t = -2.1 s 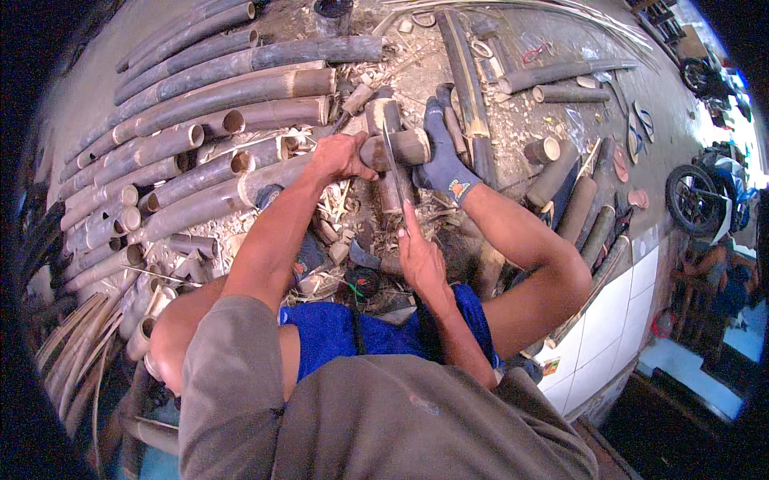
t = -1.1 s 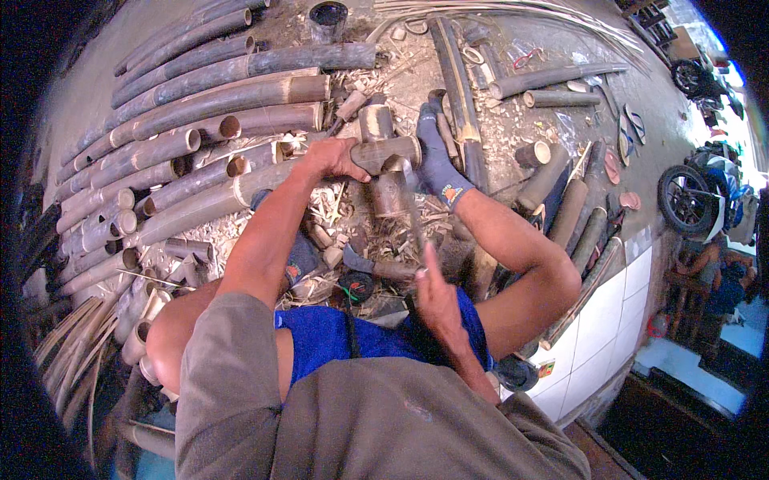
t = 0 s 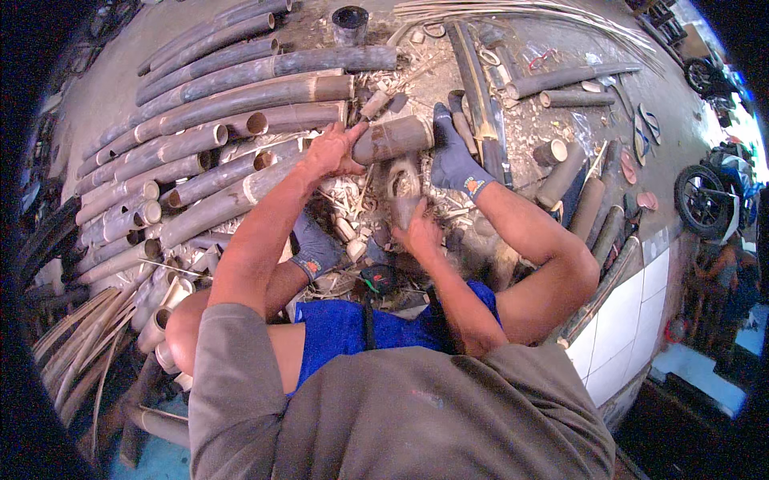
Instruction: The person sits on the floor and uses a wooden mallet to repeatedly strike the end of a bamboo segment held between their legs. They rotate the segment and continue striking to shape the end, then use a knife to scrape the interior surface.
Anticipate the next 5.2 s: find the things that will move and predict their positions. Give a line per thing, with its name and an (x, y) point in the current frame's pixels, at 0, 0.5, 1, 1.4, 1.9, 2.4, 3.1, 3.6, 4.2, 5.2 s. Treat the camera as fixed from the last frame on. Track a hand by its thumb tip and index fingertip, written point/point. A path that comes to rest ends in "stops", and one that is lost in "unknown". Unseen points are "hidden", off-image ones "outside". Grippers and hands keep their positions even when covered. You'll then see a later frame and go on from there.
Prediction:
short notched bamboo block: (405, 192) (408, 203) (410, 219) (410, 219) (405, 210) (417, 208) (410, 213) (409, 219) (408, 231) (408, 231)
curved knife with wooden handle: (394, 259) (394, 259) (403, 267) (414, 272) (455, 279) stops
dark bamboo tube with shaved node: (476, 96) (476, 96) (476, 96) (476, 96) (476, 96) (476, 96) (476, 96) (476, 96) (480, 87) (494, 92)
left hand: (358, 176)/(364, 126) (360, 181)/(364, 137) (362, 189)/(366, 146) (360, 190)/(361, 146) (361, 188)/(364, 144) (354, 187)/(356, 142) (363, 190)/(364, 146) (368, 201)/(370, 156) (365, 205)/(365, 160) (367, 198)/(359, 155)
right hand: (393, 232)/(427, 199) (399, 236)/(431, 208) (416, 279)/(436, 262) (440, 277)/(446, 273) (390, 240)/(423, 227) (409, 240)/(438, 222) (401, 242)/(428, 230) (400, 250)/(428, 234) (476, 139)/(491, 140) (499, 111)/(494, 128)

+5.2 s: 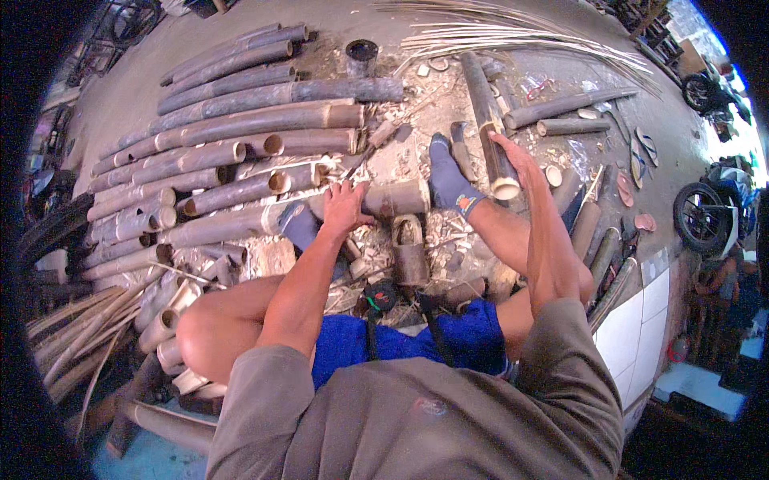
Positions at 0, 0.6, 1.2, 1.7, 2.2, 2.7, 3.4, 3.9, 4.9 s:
curved knife with wooden handle: (451, 293) (451, 293) (451, 293) (451, 293) (451, 293) (437, 291) (442, 245) (444, 237) (429, 208)
dark bamboo tube with shaved node: (487, 120) (448, 189) (451, 186) (423, 181) (308, 165) (317, 148) (403, 135) (405, 142) (396, 133)
left hand: (370, 222)/(363, 181) (388, 213)/(364, 192) (430, 186)/(423, 189) (449, 162)/(417, 139) (341, 156)/(297, 135) (347, 145)/(296, 119) (433, 140)/(396, 114) (436, 142)/(398, 111) (423, 150)/(387, 123)
right hand: (491, 137)/(487, 154) (431, 217)/(409, 225) (417, 242)/(419, 231) (406, 246)/(427, 212) (377, 293)/(382, 284) (450, 288)/(453, 287) (436, 254)/(435, 261) (435, 244)/(434, 255) (420, 216)/(425, 221)

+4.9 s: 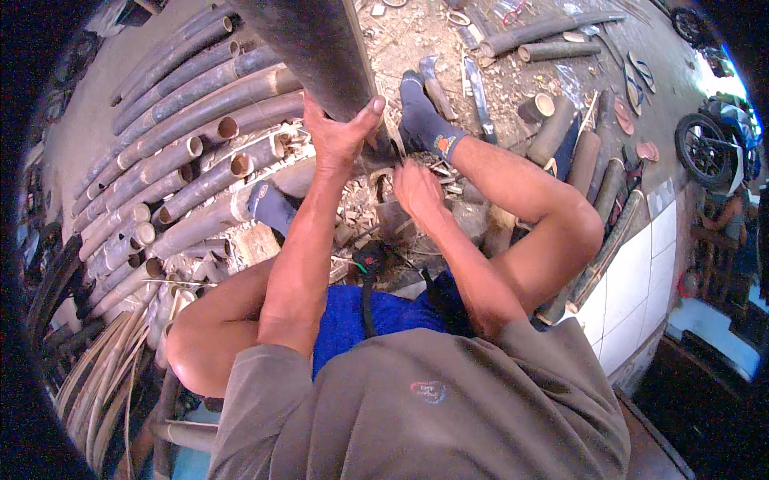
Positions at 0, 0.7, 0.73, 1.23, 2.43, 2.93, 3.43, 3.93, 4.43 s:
curved knife with wooden handle: (401, 162) (419, 192) (419, 194) (429, 211) (433, 224) stops
dark bamboo tube with shaved node: (342, 86) (388, 96) (400, 92) (457, 53) (444, 45) stops
wide chisel with wooden handle: (435, 86) (435, 86) (435, 86) (435, 86) (446, 86) (367, 92) (243, 45) outside (313, 10)
thick worn club mallet: (500, 226) (500, 226) (500, 226) (500, 226) hidden hidden hidden (516, 200) (539, 185)
left hand: (379, 99)/(332, 78) (384, 83)/(365, 83) (391, 92)/(374, 91) (442, 247)/(449, 236) (415, 165)/(421, 145) (374, 108)/(361, 83) (254, 36)/(248, 38) outside (353, 7)/outside
right hand: (397, 169)/(404, 173) (381, 195)/(402, 161) (391, 185)/(411, 157) (463, 99)/(484, 93) (437, 101)/(462, 105) (574, 179)/(577, 165) (495, 165)/(503, 160) (409, 124)/(426, 111) (456, 182)/(472, 162)

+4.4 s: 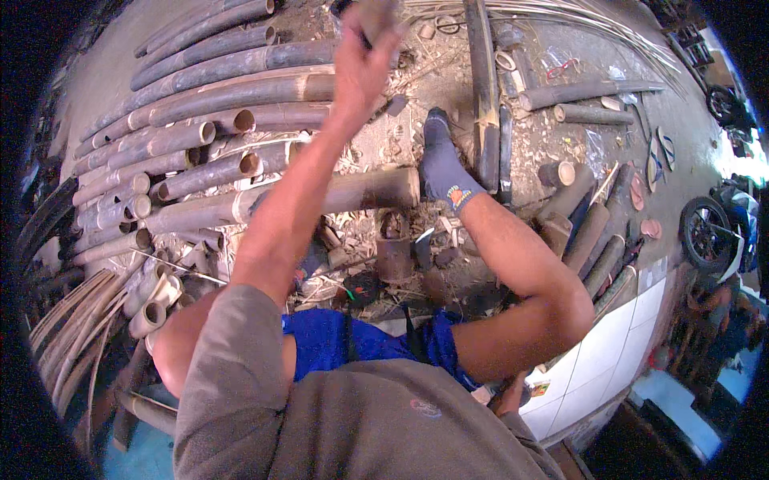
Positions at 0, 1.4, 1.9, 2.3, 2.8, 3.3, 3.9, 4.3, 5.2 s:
wide chisel with wooden handle: (370, 24) (467, 189) (469, 188) (467, 187) (474, 189) (459, 188) (411, 93) outside (296, 162)
thick worn club mallet: (543, 258) (611, 239) (539, 253) (688, 341) (570, 268) (507, 245) (576, 228) (539, 189) (497, 191)
left hand: (415, 35)/(387, 13) (478, 201)/(467, 178) (481, 196)/(469, 177) (479, 194)/(466, 179) (478, 196)/(464, 178) (468, 200)/(454, 183) (447, 105)/(427, 109) outside (312, 139)/(314, 142)
right hand: (466, 244)/(486, 225) (539, 283)/(580, 278) (587, 280)/(601, 274) (663, 321)/(659, 296) (603, 307)/(602, 287) (527, 308)/(544, 279) (549, 291)/(553, 264) (507, 255)/(539, 221) (465, 260)/(496, 226)

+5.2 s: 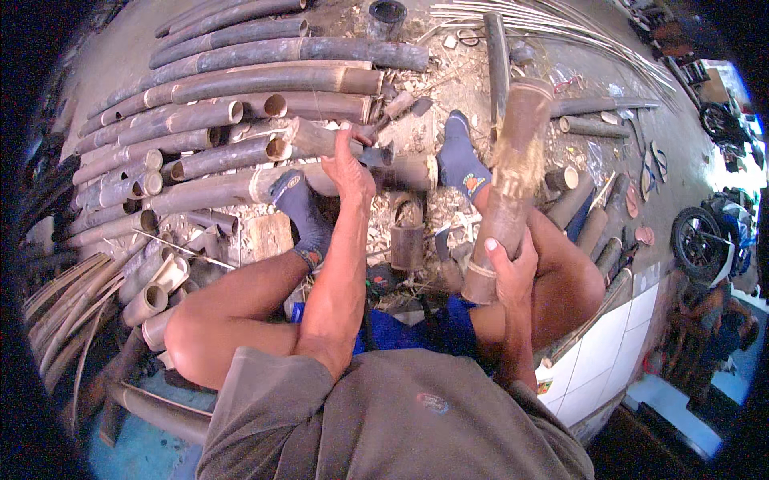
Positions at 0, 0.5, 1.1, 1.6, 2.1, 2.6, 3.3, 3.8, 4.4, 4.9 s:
wide chisel with wooden handle: (334, 145) (343, 162) (348, 166) (355, 164) (361, 166) (359, 168) (364, 167) (364, 172) (363, 178) (370, 125)
thick worn club mallet: (512, 186) (501, 202) (278, 62) (66, 135) (69, 142) (94, 153) hidden hidden (490, 89) (538, 152)
left hand: (349, 125)/(349, 130) (357, 152)/(355, 152) (365, 157)/(358, 155) (374, 157)/(366, 150) (373, 157)/(368, 151) (381, 159)/(378, 155) (382, 161)/(372, 154) (377, 159)/(364, 149) (375, 167)/(383, 173) (395, 132)/(394, 139)
right hand: (491, 242)/(514, 215) (460, 274)/(490, 243) (301, 146)/(317, 10) (182, 145)/(119, 70) (206, 160)/(140, 90) (231, 143)/(201, 98) (139, 176)/(87, 133) (143, 211)/(83, 136) (500, 217)/(546, 149) (519, 231)/(548, 197)

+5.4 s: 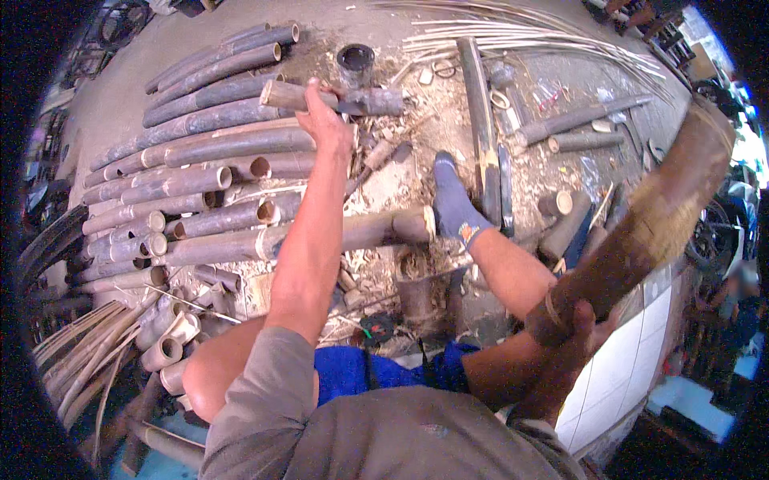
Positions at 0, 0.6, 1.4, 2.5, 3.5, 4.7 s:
wide chisel with wooden handle: (308, 100) (334, 48) (480, 234) (471, 213) (473, 218) (466, 223)
thick worn club mallet: (643, 228) (627, 232) (608, 274) (711, 292) (658, 277) (678, 311)
left hand: (313, 81)/(317, 85) (340, 31)/(326, 36) (492, 247)/(483, 224) (484, 224)/(472, 205) (480, 229)/(469, 215) (473, 232)/(464, 218)
right hand: (581, 304)/(597, 271) (592, 307)/(583, 275) (518, 338)/(548, 309) (652, 287)/(650, 272) (612, 298)/(606, 285) (587, 306)/(594, 290)

